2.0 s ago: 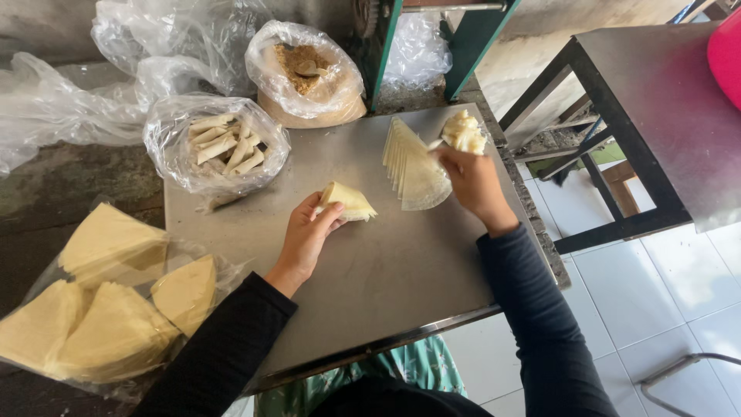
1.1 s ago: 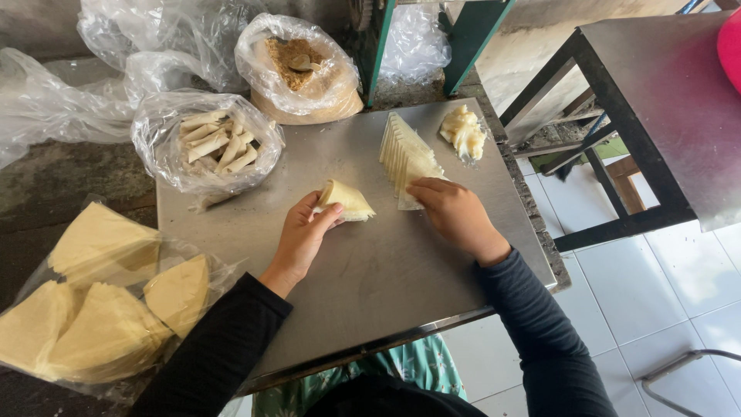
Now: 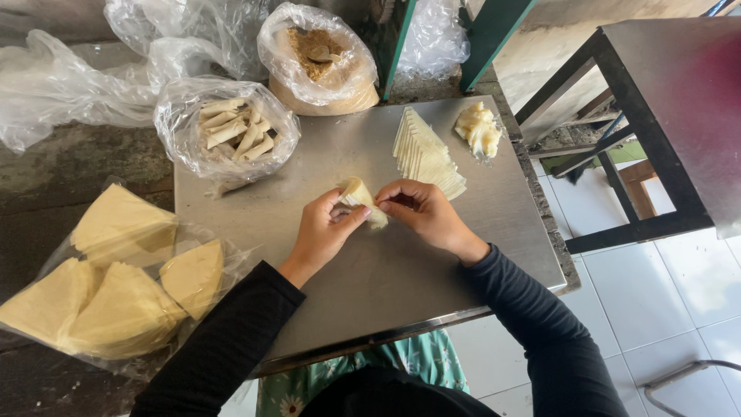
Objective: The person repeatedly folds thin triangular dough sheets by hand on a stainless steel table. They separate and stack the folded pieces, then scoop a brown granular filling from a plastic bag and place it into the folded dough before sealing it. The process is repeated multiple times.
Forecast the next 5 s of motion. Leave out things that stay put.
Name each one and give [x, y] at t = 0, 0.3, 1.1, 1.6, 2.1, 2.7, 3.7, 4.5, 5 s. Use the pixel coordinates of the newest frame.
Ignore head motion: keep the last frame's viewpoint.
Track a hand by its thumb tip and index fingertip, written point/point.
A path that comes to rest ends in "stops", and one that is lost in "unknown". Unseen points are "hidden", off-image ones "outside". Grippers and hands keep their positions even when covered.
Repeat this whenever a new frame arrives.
thin triangular dough sheet: hidden hidden [445, 142] [434, 181] [437, 182] [446, 183] [446, 183] hidden hidden
thin triangular dough sheet: hidden hidden hidden hidden hidden hidden [373, 210] [400, 186] [437, 188]
left hand: [366, 210]/[364, 196] [370, 211]/[367, 197] [353, 199]/[357, 188] [357, 204]/[361, 190] [357, 204]/[361, 192] [362, 205]/[365, 193] [367, 206]/[363, 200] [352, 196]/[355, 189] [339, 187]/[343, 177]
right hand: [384, 209]/[379, 201] [384, 207]/[380, 203] [464, 141]/[464, 118] [448, 189]/[438, 181] [444, 204]/[434, 196] [375, 218]/[373, 198] [382, 211]/[373, 206] [418, 177]/[414, 171] [455, 188]/[444, 176]

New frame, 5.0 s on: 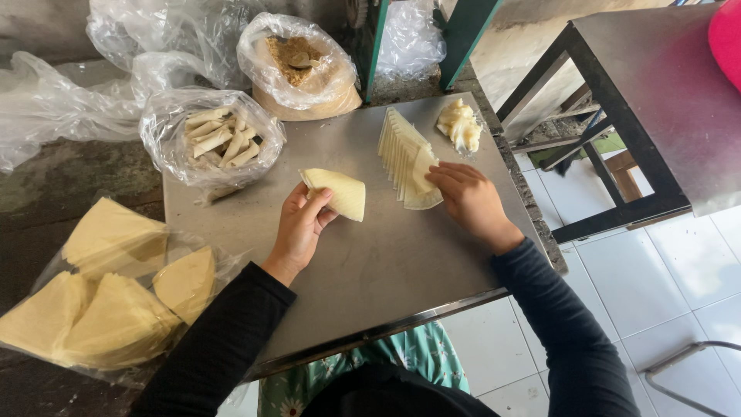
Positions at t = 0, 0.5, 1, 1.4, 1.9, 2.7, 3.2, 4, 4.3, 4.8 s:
folded stack of dough sheets: [337, 192] [337, 192] [340, 194] [340, 195] [342, 195] [344, 194] [358, 202] [364, 209] [369, 212] [362, 203]
thin triangular dough sheet: [423, 185] [450, 195] [428, 184] [422, 184] [428, 186] [433, 188] [433, 188] [433, 188] [433, 188] hidden
left hand: [327, 190]/[331, 180] [328, 190]/[330, 180] [329, 191]/[332, 182] [332, 192]/[335, 182] [332, 193]/[335, 182] [335, 193]/[339, 182] [356, 210]/[362, 203] [366, 216]/[368, 213] [371, 223]/[371, 214] [350, 204]/[356, 196]
right hand: [440, 184]/[429, 173] [468, 180]/[462, 174] [459, 158]/[452, 148] [430, 199]/[420, 184] [430, 208]/[417, 192] [451, 174]/[450, 164] [365, 237]/[379, 211] [377, 225]/[378, 220] [372, 231]/[381, 210] [442, 177]/[433, 175]

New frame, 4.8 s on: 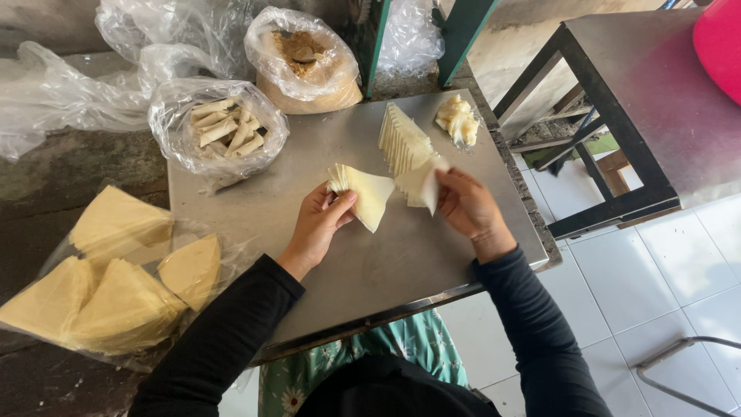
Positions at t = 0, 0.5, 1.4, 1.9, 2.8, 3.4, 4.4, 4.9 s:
thin triangular dough sheet: hidden hidden hidden hidden [457, 151] [432, 190] [438, 189] [438, 189]
left hand: [351, 194]/[357, 187] [349, 194]/[353, 189] [364, 206]/[369, 208] [366, 210]/[369, 201] [357, 202]/[361, 193] [359, 202]/[362, 191] [368, 211]/[373, 203] [368, 211]/[376, 207]
right hand: [441, 169]/[432, 167] [440, 195]/[432, 182] [368, 227]/[384, 207] [382, 214]/[378, 206] [459, 158]/[453, 148] [449, 207]/[436, 193] [374, 240]/[385, 219] [383, 221]/[389, 213]

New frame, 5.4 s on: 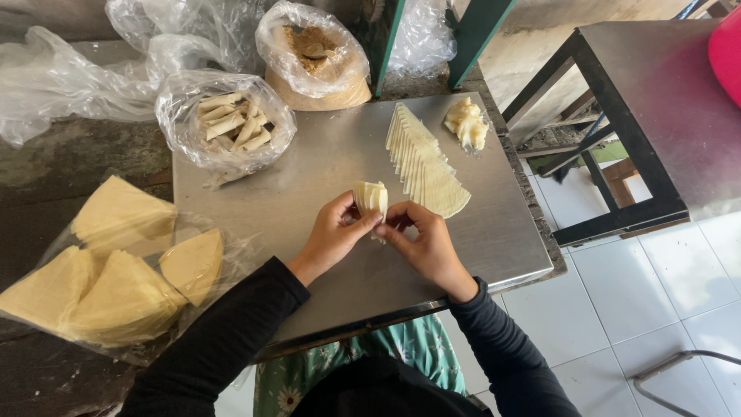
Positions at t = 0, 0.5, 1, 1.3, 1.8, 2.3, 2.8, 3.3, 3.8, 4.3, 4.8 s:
folded stack of dough sheets: [372, 202] [373, 204] [374, 211] [372, 220] [367, 217] [363, 209] [364, 211] [364, 211] [366, 212] [379, 205] [379, 210]
thin triangular dough sheet: hidden hidden [390, 219] [390, 230] [407, 225] [464, 176] [439, 198] [441, 199] [445, 200] stops
left hand: [378, 215]/[379, 207] [386, 230]/[378, 203] [380, 219]/[380, 210] [382, 219]/[373, 223] [371, 203]/[375, 207] [358, 195]/[367, 193] [359, 197]/[368, 193] [359, 197]/[368, 192] [362, 199]/[370, 194] [378, 215]/[383, 215] [375, 214]/[382, 208]
right hand: [382, 226]/[386, 217] [390, 223]/[386, 219] [393, 219]/[394, 216] [381, 233]/[387, 226] [420, 209]/[407, 209] [482, 177]/[468, 172] [452, 204]/[441, 193] [452, 213]/[442, 203] [436, 228]/[440, 207] [382, 242]/[399, 218] [401, 216]/[395, 217]

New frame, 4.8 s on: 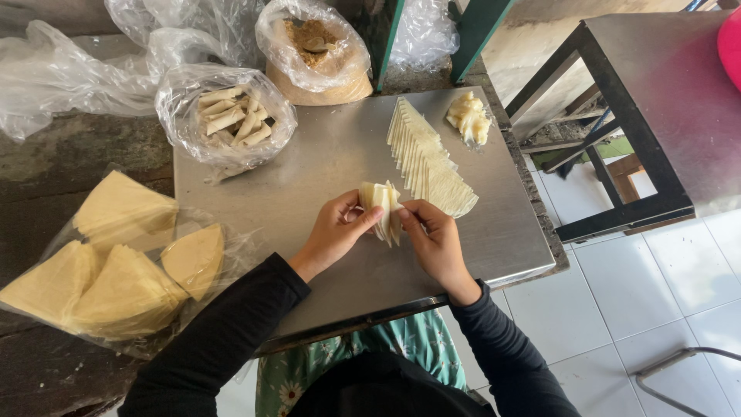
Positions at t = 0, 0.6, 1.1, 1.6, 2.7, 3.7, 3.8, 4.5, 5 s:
folded stack of dough sheets: [381, 206] [378, 209] [375, 215] [375, 211] [376, 213] [387, 218] [385, 221] [377, 216] [381, 213]
thin triangular dough sheet: hidden [394, 205] [399, 219] [447, 195] [448, 203] [455, 201] [455, 201] hidden hidden
thin triangular dough sheet: hidden hidden hidden hidden hidden [401, 216] [404, 220] [449, 211] [448, 206]
left hand: [377, 211]/[384, 204] [384, 217]/[386, 201] [381, 214]/[386, 203] [373, 206]/[380, 194] [376, 207]/[381, 196] [381, 216]/[389, 220] [378, 215]/[388, 215] [370, 203]/[381, 201] [372, 204]/[384, 205]
right hand: [403, 213]/[397, 213] [397, 215]/[392, 215] [418, 206]/[408, 207] [471, 196]/[464, 189] [465, 221]/[443, 209] [392, 228]/[398, 218] [404, 216]/[402, 216] [468, 214]/[451, 203] [436, 241]/[435, 212]

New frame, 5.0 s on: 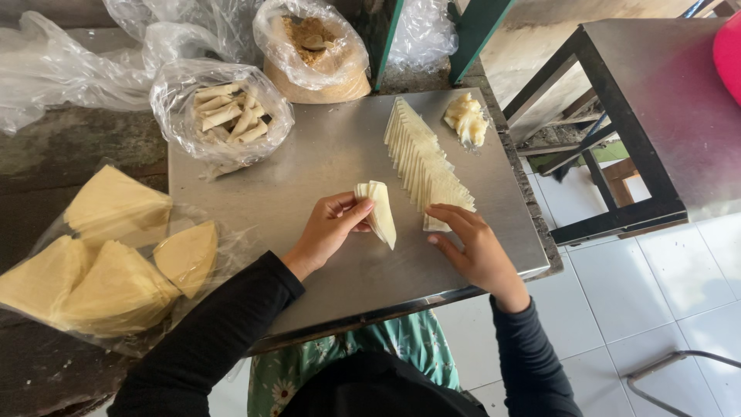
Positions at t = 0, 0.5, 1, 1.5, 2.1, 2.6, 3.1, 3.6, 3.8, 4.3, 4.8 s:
thin triangular dough sheet: hidden hidden hidden [483, 164] [446, 209] [453, 212] [458, 213] [458, 213] [458, 213] [458, 213] hidden
thin triangular dough sheet: hidden hidden hidden hidden hidden hidden hidden [401, 217] [403, 229] [504, 198] [452, 222]
left hand: [368, 203]/[380, 204] [375, 210]/[387, 209] [381, 220]/[388, 213] [357, 196]/[371, 188] [361, 196]/[373, 190] [364, 198]/[374, 193] [377, 215]/[388, 207] [384, 223]/[392, 217] [383, 218]/[393, 212] [366, 201]/[378, 195] [368, 202]/[380, 197]
right hand: [431, 241]/[430, 212] [395, 227]/[397, 220] [384, 233]/[400, 215] [479, 172]/[472, 160] [465, 226]/[449, 212] [458, 230]/[446, 216] [412, 244]/[416, 219] [402, 234]/[401, 223] [412, 226]/[408, 220] [527, 204]/[510, 194] [467, 226]/[453, 216]

